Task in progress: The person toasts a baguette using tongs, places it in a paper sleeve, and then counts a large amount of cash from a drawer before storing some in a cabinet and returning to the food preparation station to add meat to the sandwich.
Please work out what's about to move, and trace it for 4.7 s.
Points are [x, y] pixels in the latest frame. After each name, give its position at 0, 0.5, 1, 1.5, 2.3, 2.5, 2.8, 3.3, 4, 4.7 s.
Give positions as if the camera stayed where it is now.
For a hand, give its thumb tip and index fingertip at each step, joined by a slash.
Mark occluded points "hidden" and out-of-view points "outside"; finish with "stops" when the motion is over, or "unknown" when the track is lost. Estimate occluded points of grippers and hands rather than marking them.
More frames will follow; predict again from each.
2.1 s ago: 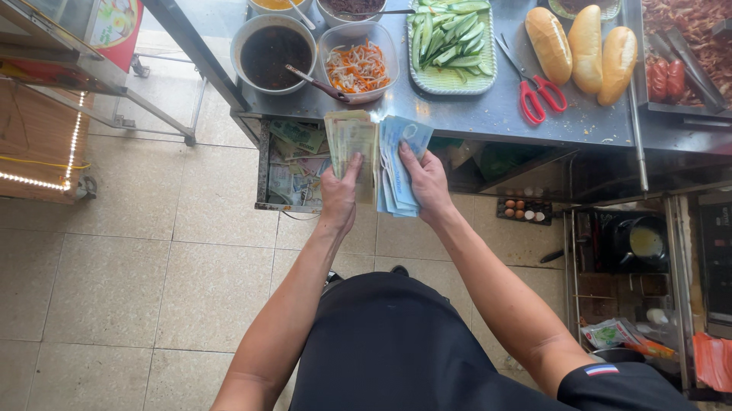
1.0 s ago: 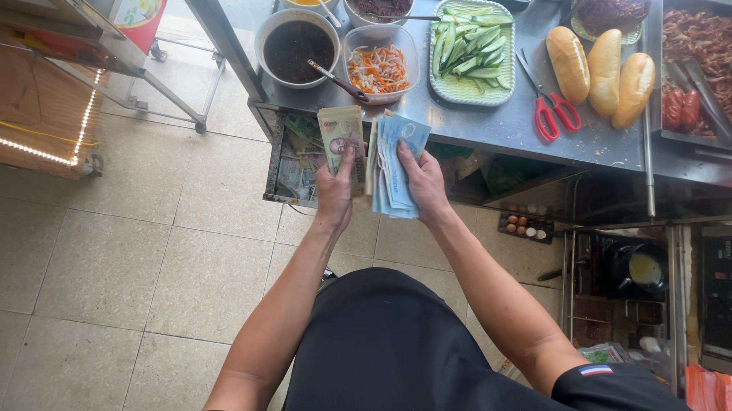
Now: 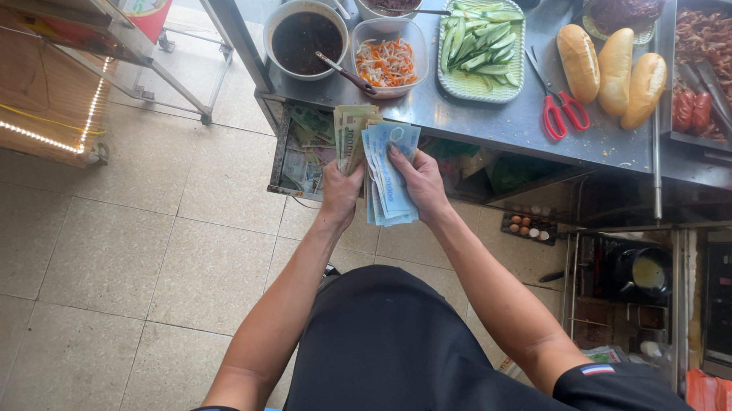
thick stack of blue and yellow-green banknotes: [376, 162] [376, 159] [373, 161] [368, 162] [370, 157] [375, 158] [376, 163] [312, 199] [68, 319] outside
left hand: [367, 159]/[371, 151] [367, 156]/[369, 150] [364, 155]/[365, 149] [361, 154]/[364, 146] [358, 153]/[361, 143] [356, 150]/[365, 147] [363, 159]/[366, 150] [316, 208]/[320, 195] [94, 325]/[104, 318] outside
right hand: [394, 151]/[383, 154] [405, 147]/[393, 151] [397, 149]/[385, 151] [389, 147]/[378, 150] [395, 143]/[383, 145] [395, 142]/[382, 145] [394, 145]/[382, 148] [312, 181]/[306, 166] [44, 349]/outside outside

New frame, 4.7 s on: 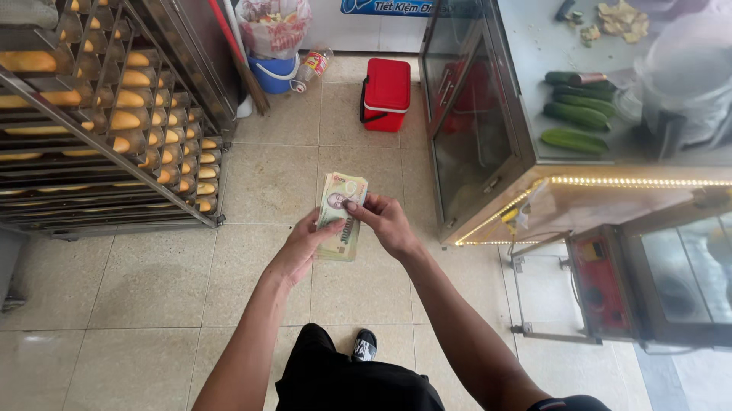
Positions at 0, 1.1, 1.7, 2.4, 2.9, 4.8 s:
thick stack of blue and yellow-green banknotes: [341, 216] outside outside [468, 79] [463, 69] hidden
metal-framed glass cabinet door: [471, 143] [471, 143] [471, 143] [471, 143] [477, 193] [436, 267]
left hand: [342, 223]/[344, 215] outside/[360, 8] outside/[416, 4] [460, 83]/[449, 89] [471, 65]/[462, 79] [614, 240]/[613, 243]
right hand: [352, 207]/[346, 206] outside outside [468, 71]/[463, 79] [466, 134]/[466, 150] [421, 249]/[414, 254]

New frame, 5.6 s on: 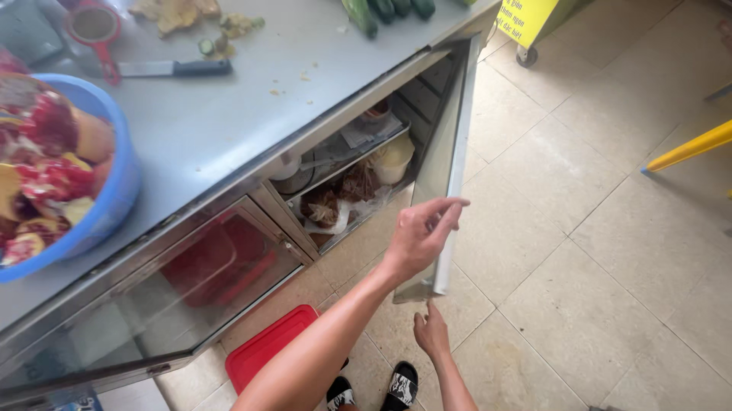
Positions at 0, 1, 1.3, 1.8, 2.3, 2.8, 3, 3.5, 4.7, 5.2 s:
metal-framed glass cabinet door: [441, 177] [436, 216] [436, 216] hidden hidden hidden hidden hidden hidden hidden
left hand: [456, 211]/[465, 200] [502, 225]/[499, 191] [720, 148]/[702, 111] outside outside outside outside outside outside outside
right hand: [414, 307]/[429, 290] [476, 192]/[437, 184] outside/[678, 101] outside outside outside outside outside outside outside

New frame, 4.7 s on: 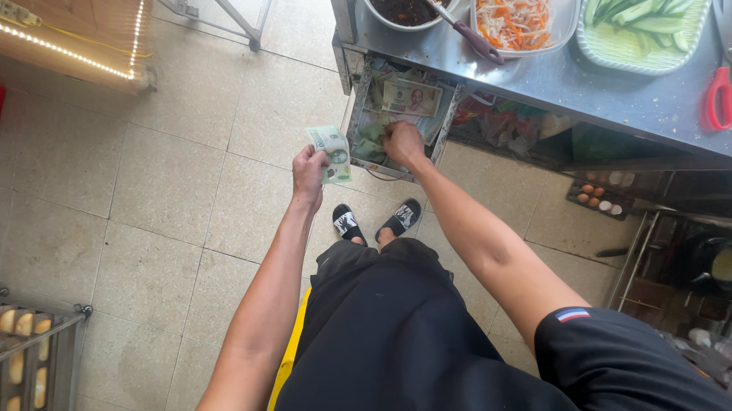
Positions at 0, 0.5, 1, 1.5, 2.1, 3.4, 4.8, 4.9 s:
small bunch of green and pink banknotes: [329, 154] [357, 150] [337, 152] [337, 157] [341, 144] [352, 145] [343, 147] [340, 147]
left hand: [327, 156]/[331, 146] [356, 153]/[360, 151] [338, 153]/[336, 144] [341, 153]/[350, 148] [351, 138]/[359, 136] [356, 144]/[368, 143] [346, 147]/[358, 142] [343, 146]/[356, 140]
right hand: [382, 138]/[385, 134] [367, 139]/[366, 138] [415, 118]/[412, 100] [408, 121]/[408, 91] [413, 120]/[428, 87] [361, 151]/[360, 151] [403, 125]/[410, 115] [398, 125]/[407, 118]

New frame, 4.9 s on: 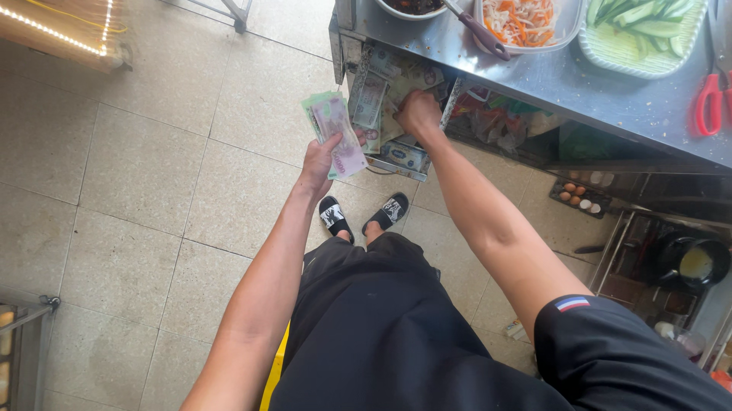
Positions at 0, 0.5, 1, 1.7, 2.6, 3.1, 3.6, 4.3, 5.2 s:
small bunch of green and pink banknotes: [335, 135] [338, 119] [316, 137] [365, 146] [337, 140] [330, 139] [326, 137] [331, 134] [331, 134]
left hand: [339, 134]/[352, 128] [353, 116]/[360, 125] [327, 135]/[334, 131] [371, 146]/[375, 146] [344, 140]/[353, 147] [339, 135]/[349, 141] [345, 141]/[347, 141] [345, 130]/[351, 134] [339, 128]/[351, 131]
right hand: [394, 115]/[403, 108] [405, 113]/[401, 108] [389, 122]/[405, 112] [389, 143]/[378, 123] [403, 107]/[405, 104] [387, 119]/[411, 99] [368, 123]/[373, 129] [404, 128]/[418, 137] [398, 98]/[404, 88]

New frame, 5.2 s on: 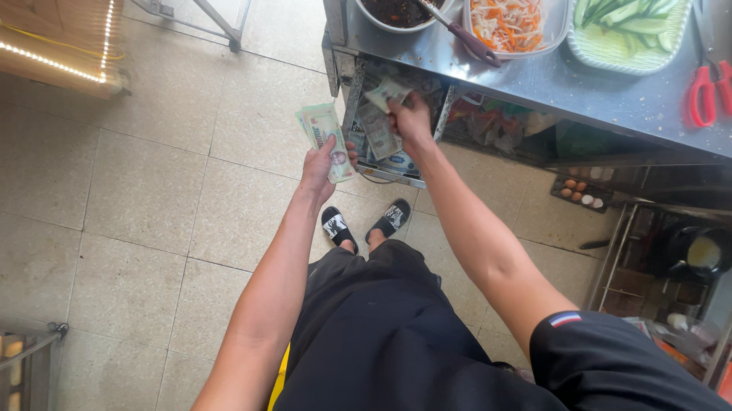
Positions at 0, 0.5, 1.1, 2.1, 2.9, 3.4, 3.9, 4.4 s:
small bunch of green and pink banknotes: [326, 140] [332, 139] [329, 142] [327, 146] [324, 152] stops
left hand: [333, 134]/[346, 137] [341, 139]/[346, 132] [337, 127]/[350, 140] [325, 134]/[350, 150] [333, 150]/[336, 148] stops
right hand: [390, 102]/[396, 92] [379, 119]/[383, 109] [376, 116]/[375, 107] [364, 143]/[364, 116] [373, 152]/[382, 95] [388, 110]/[396, 92] [392, 135]/[390, 110] [396, 151]/[382, 116]

